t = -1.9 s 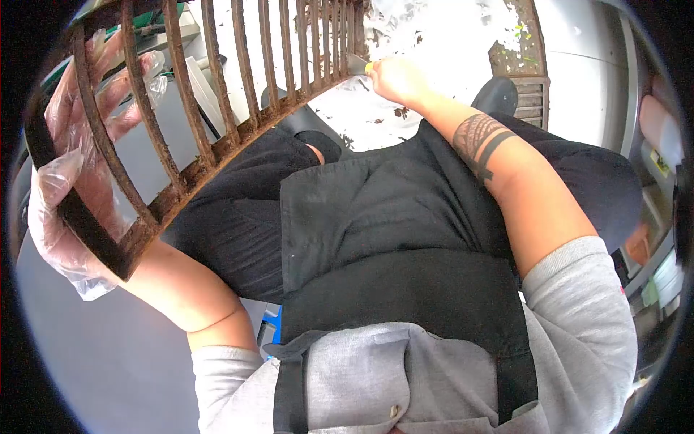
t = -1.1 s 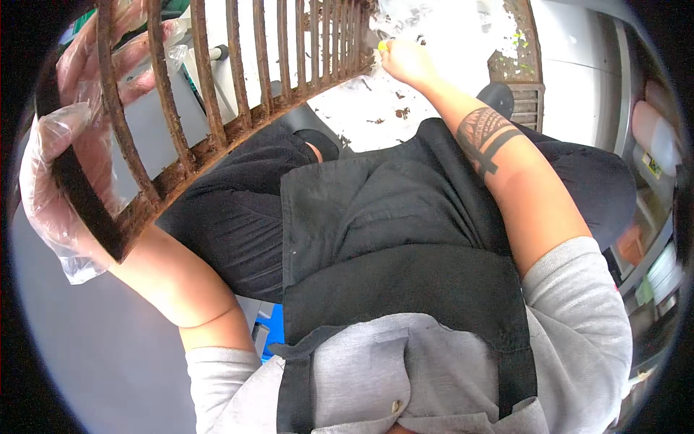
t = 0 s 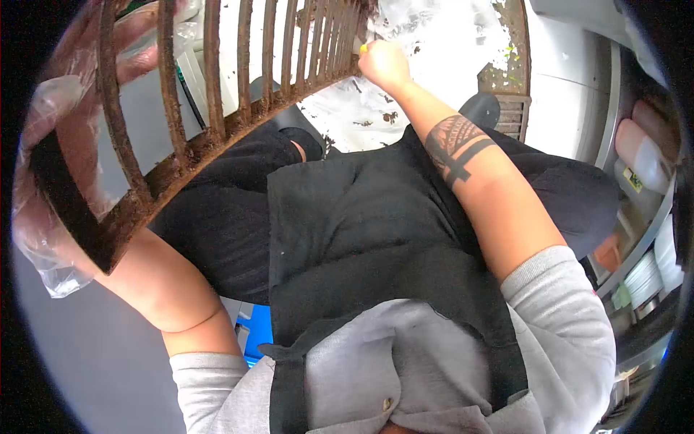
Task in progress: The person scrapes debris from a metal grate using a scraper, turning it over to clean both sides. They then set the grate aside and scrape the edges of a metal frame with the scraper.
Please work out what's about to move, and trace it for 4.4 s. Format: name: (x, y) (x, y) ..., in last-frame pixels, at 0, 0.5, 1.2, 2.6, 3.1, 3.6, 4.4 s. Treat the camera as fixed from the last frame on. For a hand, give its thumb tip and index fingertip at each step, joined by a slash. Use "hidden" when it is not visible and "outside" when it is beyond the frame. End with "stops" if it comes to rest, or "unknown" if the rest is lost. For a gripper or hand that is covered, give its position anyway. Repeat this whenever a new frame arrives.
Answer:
rusty metal grate: (222, 54) (203, 90) (203, 92) (218, 122) (221, 102) (206, 114) (208, 108)
yellow-handled scraper: (363, 49) (370, 20) (372, 41) (352, 27) (342, 19) (362, 20) (353, 22)
right hand: (366, 56)/(370, 56) (369, 28)/(375, 27) (371, 60)/(380, 61) (356, 34)/(360, 35) (339, 23)/(344, 25) (365, 31)/(371, 31) (357, 26)/(360, 20)

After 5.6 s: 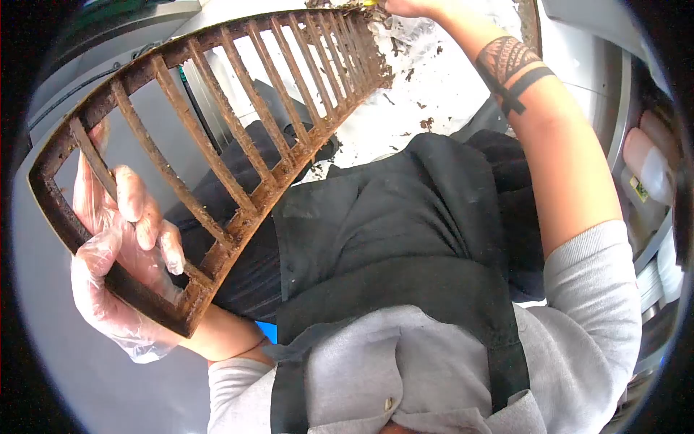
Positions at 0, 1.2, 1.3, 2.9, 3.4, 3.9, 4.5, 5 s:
rusty metal grate: (222, 122) (221, 120) (219, 120) hidden (226, 116) (240, 119) (257, 116) (254, 108)
yellow-handled scraper: (371, 3) (357, 7) hidden hidden (363, 12) (378, 19) (376, 31) (369, 27)
right hand: (384, 3)/(384, 4) (367, 19)/(368, 20) (366, 17)/(368, 19) unknown

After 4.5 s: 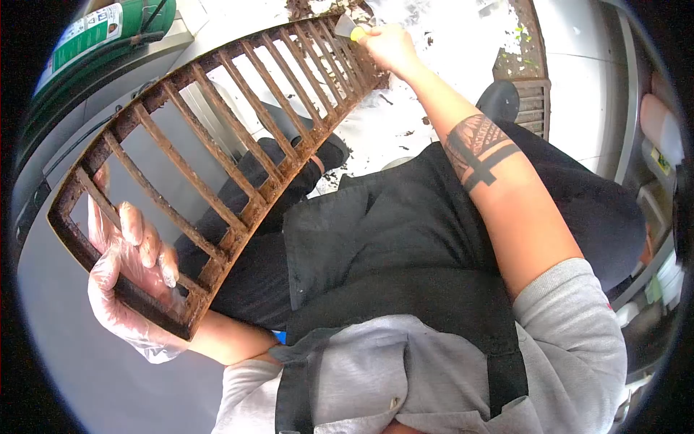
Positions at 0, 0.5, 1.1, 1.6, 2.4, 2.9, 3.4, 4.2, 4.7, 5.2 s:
rusty metal grate: (226, 146) (226, 138) (232, 138) (224, 137) (224, 134) (223, 138) (212, 143) (202, 162) (195, 166) (204, 165)
yellow-handled scraper: (357, 34) (348, 31) (350, 31) (348, 31) (344, 30) (343, 33) (330, 28) (342, 26) (337, 31) (338, 37)
right hand: (358, 39)/(362, 40) (350, 36)/(353, 42) (351, 34)/(351, 43) (350, 31)/(357, 40) (347, 35)/(351, 41) (346, 38)/(347, 48) (332, 36)/(331, 44) (343, 29)/(351, 40) (340, 36)/(345, 40) (337, 34)/(336, 41)

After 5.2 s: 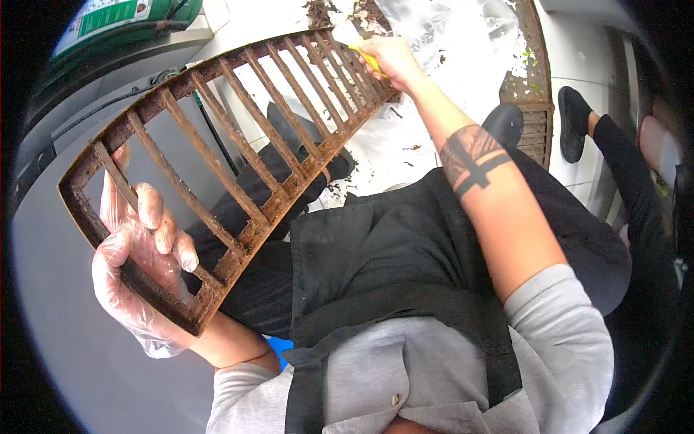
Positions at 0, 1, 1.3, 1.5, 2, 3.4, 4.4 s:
rusty metal grate: (230, 146) (228, 146) (229, 147) (228, 151) (214, 164) stops
yellow-handled scraper: (360, 48) (361, 37) (340, 33) (331, 21) (374, 33) (366, 44) (340, 47)
right hand: (360, 45)/(358, 52) (363, 44)/(363, 52) (339, 33)/(337, 45) (341, 21)/(345, 27) (387, 41)/(378, 33) (363, 46)/(354, 42) (345, 49)/(346, 51)

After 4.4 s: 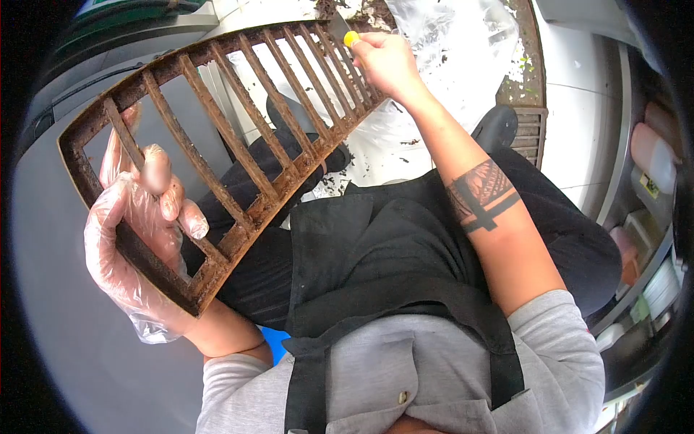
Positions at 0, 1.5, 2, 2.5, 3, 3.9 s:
rusty metal grate: (233, 125) (250, 116) (223, 145) (215, 178) (254, 243) outside
yellow-handled scraper: (350, 38) (361, 62) (396, 47) (280, 56) (475, 141) (603, 149)
left hand: (118, 179)/(139, 113) (121, 182)/(141, 110) (119, 191)/(142, 130) (108, 189)/(126, 150) (101, 271)/(126, 156) unknown
right hand: (356, 40)/(356, 43) (365, 60)/(359, 66) (400, 47)/(393, 53) (297, 57)/(300, 62) (486, 167)/(490, 156) (603, 175)/(606, 147)

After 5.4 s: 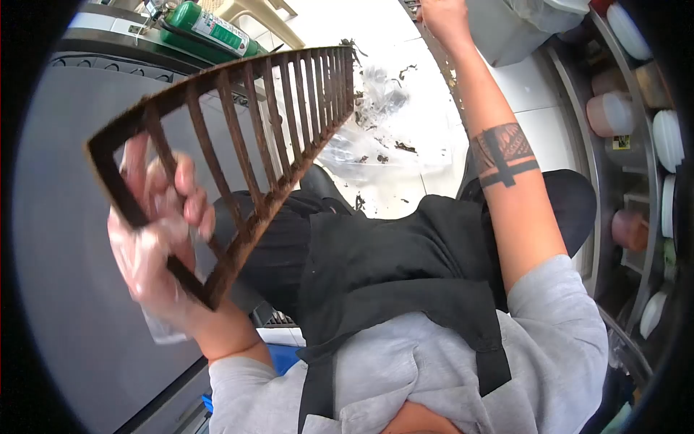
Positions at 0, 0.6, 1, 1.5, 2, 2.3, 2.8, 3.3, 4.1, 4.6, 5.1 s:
rusty metal grate: (255, 130) (260, 137) (258, 124) (251, 136) (241, 136) (250, 135) (285, 136) (271, 149) (215, 136) (177, 203) (191, 197)
yellow-handled scraper: (420, 13) (374, 62) (377, 33) (385, 74) (366, 74) (366, 69) (368, 94) (392, 86) (419, 43) outside (407, 12)
clear plastic bag: (380, 122) (380, 122) (380, 122) (380, 122) (380, 122) (380, 122) (380, 122) (380, 122) (362, 125) (319, 119) (326, 131)
left hand: (173, 228)/(154, 122) (145, 274)/(112, 145) (82, 312)/(53, 152) (66, 336)/(37, 147) unknown
right hand: outside/(418, 5) (390, 68)/(388, 66) (383, 47)/(381, 42) (395, 78)/(393, 77) (380, 77)/(375, 73) (385, 71)/(380, 68) (382, 104)/(381, 99) (399, 94)/(400, 93) (408, 70)/(410, 66) (328, 7)/(332, 2) (383, 49)/(387, 46)

